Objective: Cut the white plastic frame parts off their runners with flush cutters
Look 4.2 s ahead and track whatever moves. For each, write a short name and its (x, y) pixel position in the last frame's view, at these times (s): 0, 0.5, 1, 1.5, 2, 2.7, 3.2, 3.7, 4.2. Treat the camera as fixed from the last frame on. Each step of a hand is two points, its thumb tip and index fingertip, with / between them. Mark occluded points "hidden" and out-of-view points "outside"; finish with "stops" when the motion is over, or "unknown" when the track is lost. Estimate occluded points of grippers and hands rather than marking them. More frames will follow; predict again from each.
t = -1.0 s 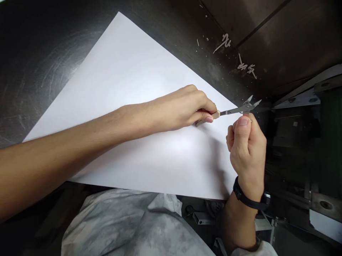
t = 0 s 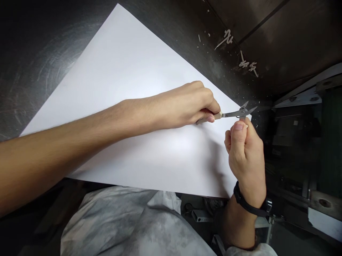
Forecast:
flush cutters with cream handles: (238, 115) (237, 117) (235, 113) (240, 113) (249, 101) (252, 123) (262, 126) (231, 108) (237, 119)
left hand: (212, 119)/(208, 125) (213, 119)/(211, 129) (215, 118)/(214, 127) (208, 124)/(207, 127) (229, 118)/(222, 124) (225, 119)/(207, 134) (231, 121)/(216, 132) (231, 102)/(222, 125) (235, 118)/(223, 120)
right hand: (236, 124)/(234, 139) (234, 124)/(228, 138) (233, 120)/(226, 132) (247, 116)/(230, 132) (258, 113)/(235, 108) (239, 122)/(239, 116) (260, 114)/(245, 139) (241, 114)/(225, 122) (230, 124)/(229, 125)

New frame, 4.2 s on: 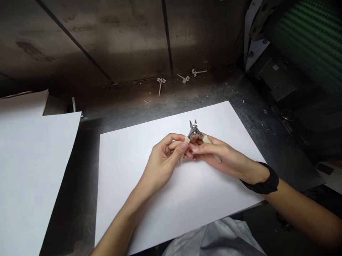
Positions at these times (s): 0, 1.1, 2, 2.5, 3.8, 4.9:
flush cutters with cream handles: (196, 138) (198, 139) (194, 138) (198, 139) (190, 130) (189, 129)
left hand: (191, 142)/(190, 143) (190, 143)/(190, 148) (186, 139)/(184, 145) (191, 147)/(190, 145) (192, 147)/(187, 145) (186, 139)/(182, 144)
right hand: (192, 148)/(194, 147) (193, 148)/(181, 154) (195, 144)/(191, 155) (195, 140)/(203, 157) (188, 158)/(190, 146) (182, 160)/(188, 136)

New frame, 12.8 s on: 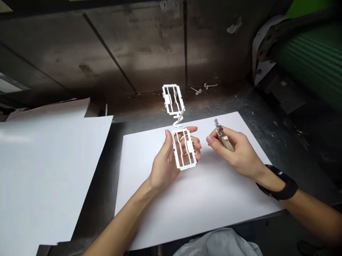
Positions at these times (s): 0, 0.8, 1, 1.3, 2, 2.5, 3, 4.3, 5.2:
flush cutters with cream handles: (223, 136) (219, 142) (220, 141) (231, 131) (254, 128) (253, 119) (212, 150) (210, 149) (213, 149)
white plastic frame part: (184, 149) (189, 152) (189, 152) (188, 157) (195, 167) (188, 150) (187, 148) (184, 149) (183, 147)
white plastic frame part: (173, 99) (180, 104) (182, 104) (192, 103) (221, 123) (168, 107) (190, 101) (199, 103) (216, 108)
white S-shaped plastic runner: (178, 120) (184, 126) (185, 128) (190, 132) (205, 149) (177, 127) (189, 125) (189, 131) (199, 133)
left hand: (171, 129)/(198, 131) (176, 133)/(201, 133) (177, 134)/(203, 136) (176, 135)/(207, 148) (191, 143)/(214, 173) (194, 138)/(187, 142) (197, 141)/(192, 140) (190, 140)/(193, 149) (198, 144)/(197, 149)
right hand: (209, 138)/(213, 145) (205, 146)/(207, 154) (206, 144)/(209, 153) (214, 134)/(220, 142) (233, 127)/(233, 135) (230, 124)/(228, 130) (200, 153)/(203, 157) (209, 155)/(206, 152) (211, 155)/(213, 158)

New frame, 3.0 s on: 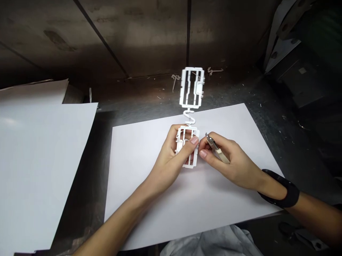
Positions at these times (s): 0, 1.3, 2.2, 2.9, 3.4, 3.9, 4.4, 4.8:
flush cutters with cream handles: (215, 148) (213, 147) (216, 145) (216, 150) (216, 154) (215, 160) (224, 134) (242, 119)
white plastic frame part: (187, 146) (183, 148) (182, 146) (185, 150) (185, 151) (184, 157) (180, 171) (180, 171)
white plastic frame part: (192, 87) (203, 90) (225, 97) (225, 113) (225, 118) (214, 126) (218, 134) (215, 130)
white S-shaped plastic runner: (189, 117) (189, 125) (201, 127) (203, 135) (204, 137) (206, 137) (205, 144) (204, 109)
left hand: (199, 137)/(193, 135) (191, 137)/(193, 147) (201, 142)/(198, 146) (200, 152)/(201, 158) (201, 154)/(200, 162) (194, 162)/(195, 171) (188, 145)/(187, 151) (184, 129)/(192, 130)
right hand: (201, 150)/(204, 156) (211, 153)/(208, 150) (213, 152)/(215, 155) (208, 158)/(217, 164) (206, 162)/(219, 171) (207, 169)/(233, 172) (228, 135)/(219, 127) (223, 125)/(225, 129)

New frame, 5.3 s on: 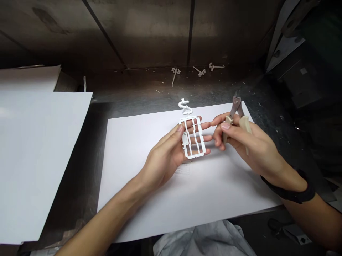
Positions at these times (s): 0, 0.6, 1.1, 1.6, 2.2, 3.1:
flush cutters with cream handles: (237, 118) (226, 132) (214, 142) (215, 146) (214, 151) (209, 150)
white plastic frame part: (192, 137) (183, 138) (179, 138) (179, 142) (181, 146) (180, 145)
white S-shaped plastic runner: (185, 107) (187, 107) (201, 119) (203, 125) (204, 132) (202, 128)
left hand: (186, 124)/(201, 121) (184, 124)/(196, 127) (195, 136)/(193, 145) (196, 141)/(196, 150) (201, 146)/(195, 159) (193, 148)/(192, 157)
right hand: (219, 124)/(212, 127) (210, 137)/(207, 136) (211, 147)/(208, 150) (207, 151)/(207, 155) (202, 158)/(214, 165) (198, 154)/(215, 165)

